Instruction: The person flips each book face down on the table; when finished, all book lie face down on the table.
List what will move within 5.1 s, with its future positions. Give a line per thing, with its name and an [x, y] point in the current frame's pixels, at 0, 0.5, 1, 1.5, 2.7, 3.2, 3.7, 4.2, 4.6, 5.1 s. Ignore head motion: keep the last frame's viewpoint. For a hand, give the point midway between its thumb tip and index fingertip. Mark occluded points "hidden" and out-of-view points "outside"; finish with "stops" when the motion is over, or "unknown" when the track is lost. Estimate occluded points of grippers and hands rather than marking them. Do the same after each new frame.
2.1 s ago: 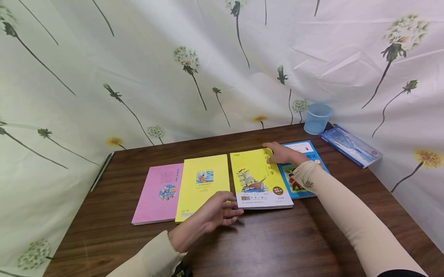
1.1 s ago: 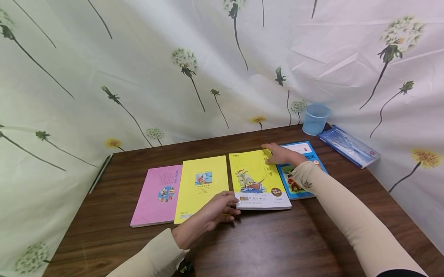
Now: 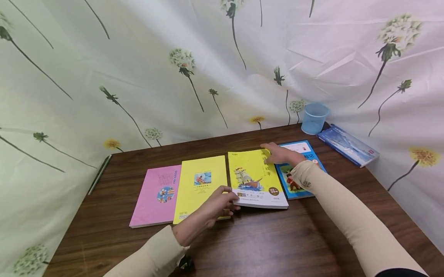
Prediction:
left hand: [227, 194] [229, 193] [225, 191] [222, 187] [220, 178] [225, 175] [228, 175] [233, 174] [238, 174] [242, 174]
right hand: [252, 153] [253, 153] [252, 153] [252, 153] [231, 135] [220, 139] [221, 139] [225, 135] [228, 133] [232, 132]

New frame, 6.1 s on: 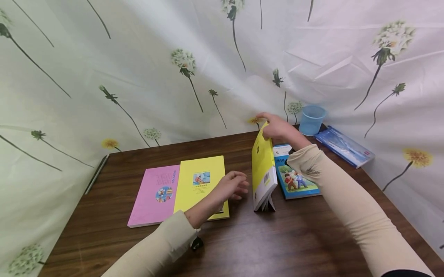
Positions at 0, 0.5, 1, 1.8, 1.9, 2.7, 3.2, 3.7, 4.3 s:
yellow book with sailing ship cover: [263, 166] [264, 163] [263, 161] [257, 164] [257, 165] [253, 176] [253, 180] stops
left hand: [236, 176] [243, 186] [240, 187] [228, 183] [227, 183] [221, 188] [222, 191] [223, 193] [224, 195]
right hand: [251, 126] [260, 123] [261, 120] [261, 130] [260, 131] [250, 144] [250, 148] stops

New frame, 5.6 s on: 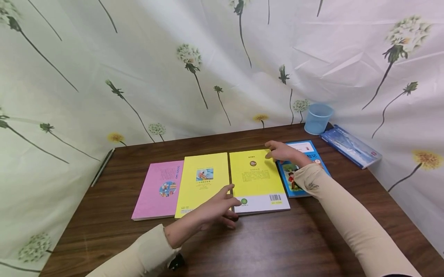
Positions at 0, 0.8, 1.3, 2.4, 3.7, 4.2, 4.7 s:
left hand: [229, 193] [230, 193] [229, 193] [226, 191] [252, 184] [265, 178] [277, 181]
right hand: [256, 150] [256, 151] [255, 151] [253, 153] [255, 153] [279, 142] [294, 144]

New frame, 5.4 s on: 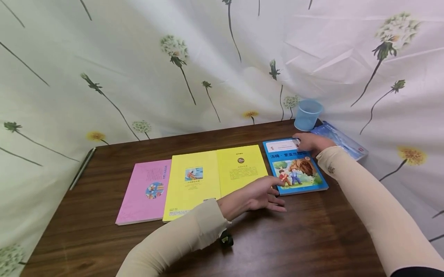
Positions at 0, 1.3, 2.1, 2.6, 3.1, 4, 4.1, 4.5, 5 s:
left hand: [274, 182] [270, 181] [274, 180] [274, 181] [276, 181] [272, 174] [272, 172] [270, 172] [268, 171]

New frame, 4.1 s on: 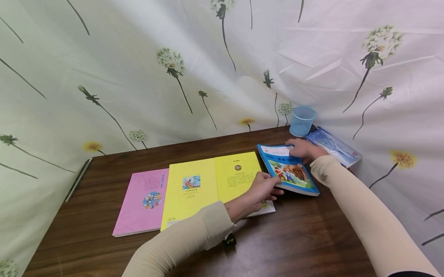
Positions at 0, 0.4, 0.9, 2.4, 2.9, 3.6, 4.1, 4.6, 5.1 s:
right hand: [278, 148] [278, 148] [277, 150] [246, 145] [249, 142] [247, 143] [249, 139] [254, 137] [260, 131]

